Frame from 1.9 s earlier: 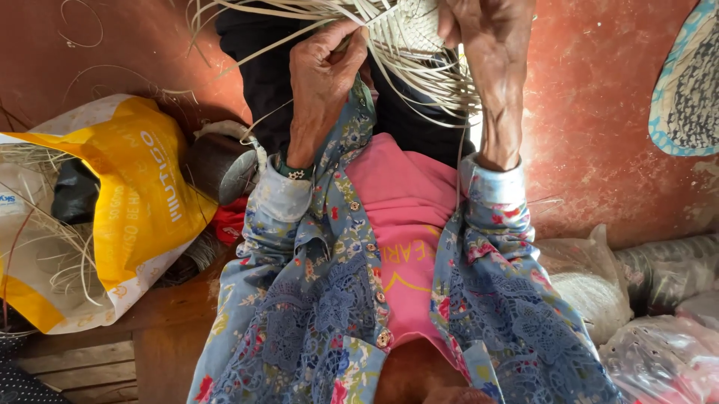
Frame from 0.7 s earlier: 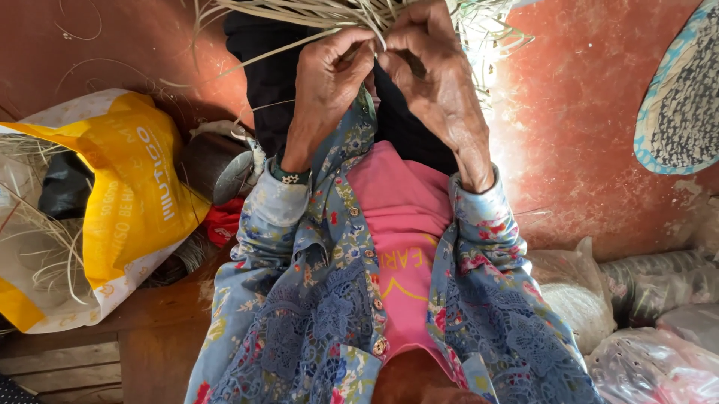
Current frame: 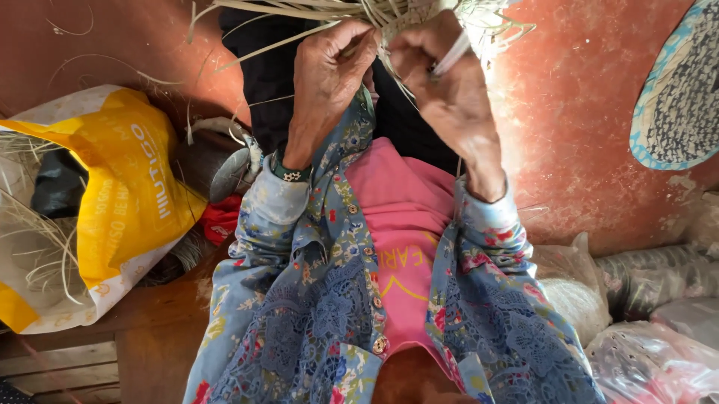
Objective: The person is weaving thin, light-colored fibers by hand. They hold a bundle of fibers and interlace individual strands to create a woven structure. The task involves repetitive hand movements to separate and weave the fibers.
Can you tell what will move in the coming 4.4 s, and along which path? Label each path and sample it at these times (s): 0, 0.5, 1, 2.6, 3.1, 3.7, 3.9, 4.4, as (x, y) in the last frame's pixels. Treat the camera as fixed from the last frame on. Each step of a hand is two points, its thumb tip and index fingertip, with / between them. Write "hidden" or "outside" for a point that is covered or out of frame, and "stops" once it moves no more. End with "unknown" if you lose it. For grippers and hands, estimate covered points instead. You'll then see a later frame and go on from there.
partly woven pale fiber piece with loose strands: (416, 16) (418, 26) (415, 31) (407, 37) (407, 38) (404, 36) (403, 38) (410, 37)
right hand: (416, 60)/(393, 54) (404, 49)/(402, 49) (424, 52)/(394, 55) (393, 24)/outside (387, 19)/outside (386, 15)/(394, 5) (394, 32)/(391, 20) (390, 55)/(387, 37)

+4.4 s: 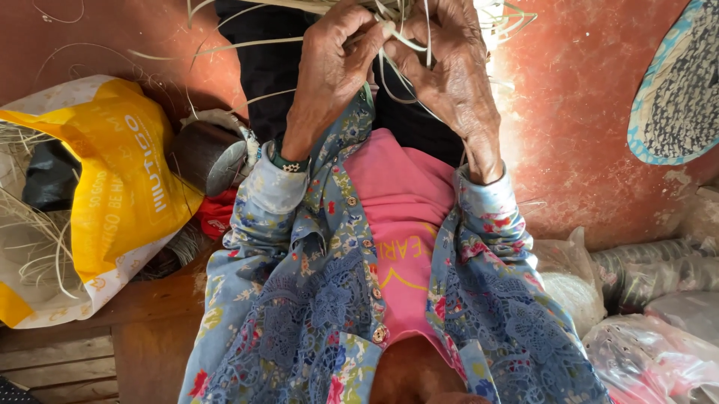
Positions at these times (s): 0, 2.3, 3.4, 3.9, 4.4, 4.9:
left hand: (384, 23)/(380, 42) (392, 26)/(387, 24) (389, 20)/(376, 36) (393, 25)/(395, 19) (393, 19)/(385, 37) (398, 25)/(384, 37)
right hand: (390, 40)/(388, 22) (384, 7)/(390, 1) (437, 49)/(430, 29) (408, 38)/(407, 31) (403, 32)/(405, 31) unknown

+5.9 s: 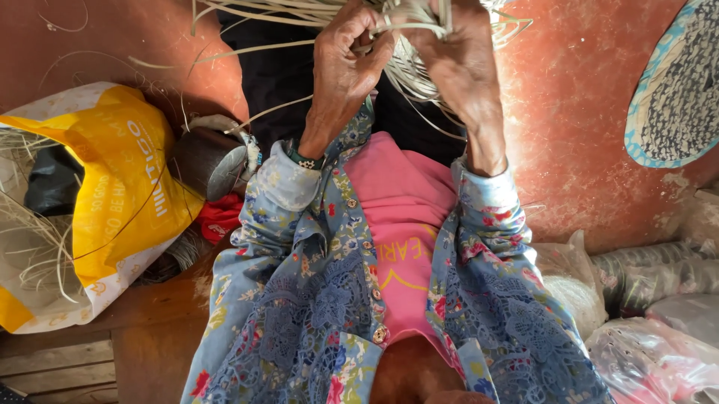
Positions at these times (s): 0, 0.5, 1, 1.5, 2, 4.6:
partly woven pale fiber piece with loose strands: (410, 31) (417, 36) (424, 36) (421, 37) (422, 35) (417, 45)
left hand: (392, 33)/(383, 38) (390, 29)/(378, 46) (386, 40)/(389, 5) (387, 34)/(379, 44) (392, 38)/(399, 33) (402, 35)/(388, 47)
right hand: (401, 14)/(404, 20) (420, 40)/(422, 44) (414, 55)/(424, 45) (411, 41)/(409, 36) (408, 40)/(438, 52) unknown

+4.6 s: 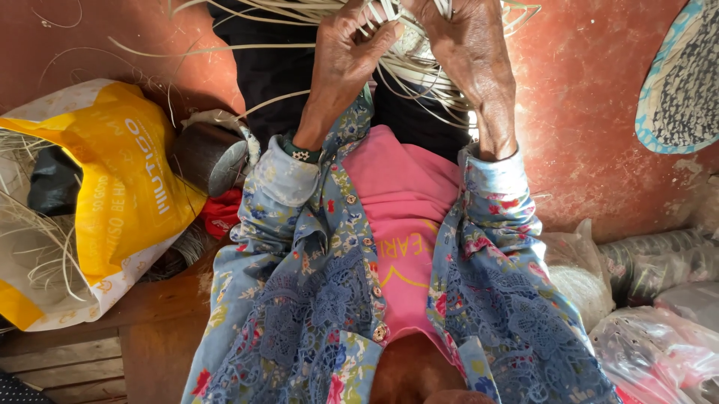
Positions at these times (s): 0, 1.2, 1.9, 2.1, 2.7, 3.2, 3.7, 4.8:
left hand: (398, 26)/(383, 38) (399, 30)/outside (393, 19)/(385, 28) (389, 17)/(369, 35) (391, 22)/(368, 35) (393, 16)/(399, 7) (390, 32)/(381, 31) unknown

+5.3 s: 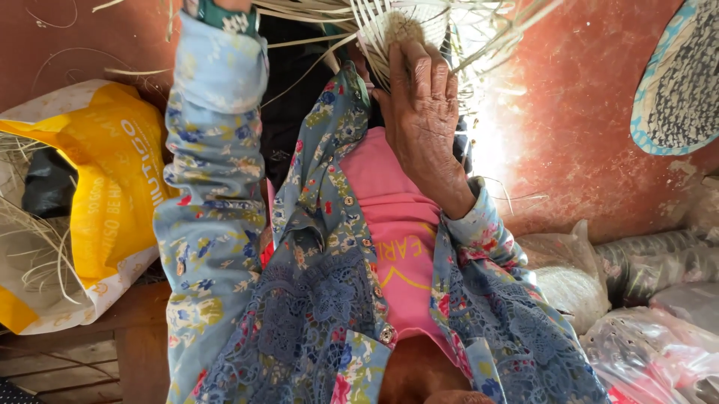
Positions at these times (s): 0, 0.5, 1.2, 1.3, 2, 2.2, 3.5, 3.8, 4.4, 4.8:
partly woven pale fiber piece with loose strands: (402, 27) (407, 28) (409, 29) (407, 31) (402, 32) (403, 30) (412, 22) (417, 18) stops
right hand: (374, 84)/(395, 44) (387, 78)/(394, 47) (393, 66)/(412, 25) (395, 63)/(410, 21) (380, 65)/(393, 21) (376, 63)/(393, 15) (383, 63)/(400, 13) (437, 24)/outside outside/(397, 13) (380, 83)/(355, 66)

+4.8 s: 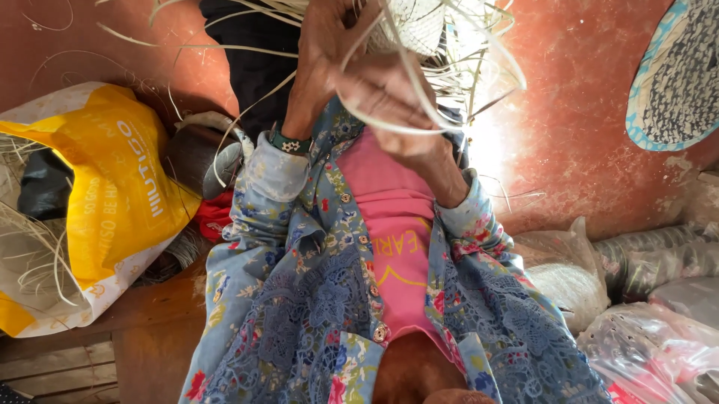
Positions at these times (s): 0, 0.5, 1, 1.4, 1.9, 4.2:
partly woven pale fiber piece with loose strands: (416, 22) (404, 28) (398, 40) (394, 41) (398, 42) (396, 35)
left hand: outside/(349, 30) (375, 1)/(385, 7) (370, 33)/(375, 2) (295, 54)/(272, 9) (361, 32)/(358, 37) (359, 38)/(370, 43)
right hand: (375, 85)/(351, 68) (415, 35)/(405, 4) (394, 22)/(378, 11) (398, 20)/(379, 12) (397, 22)/(385, 15) (395, 15)/(386, 13)

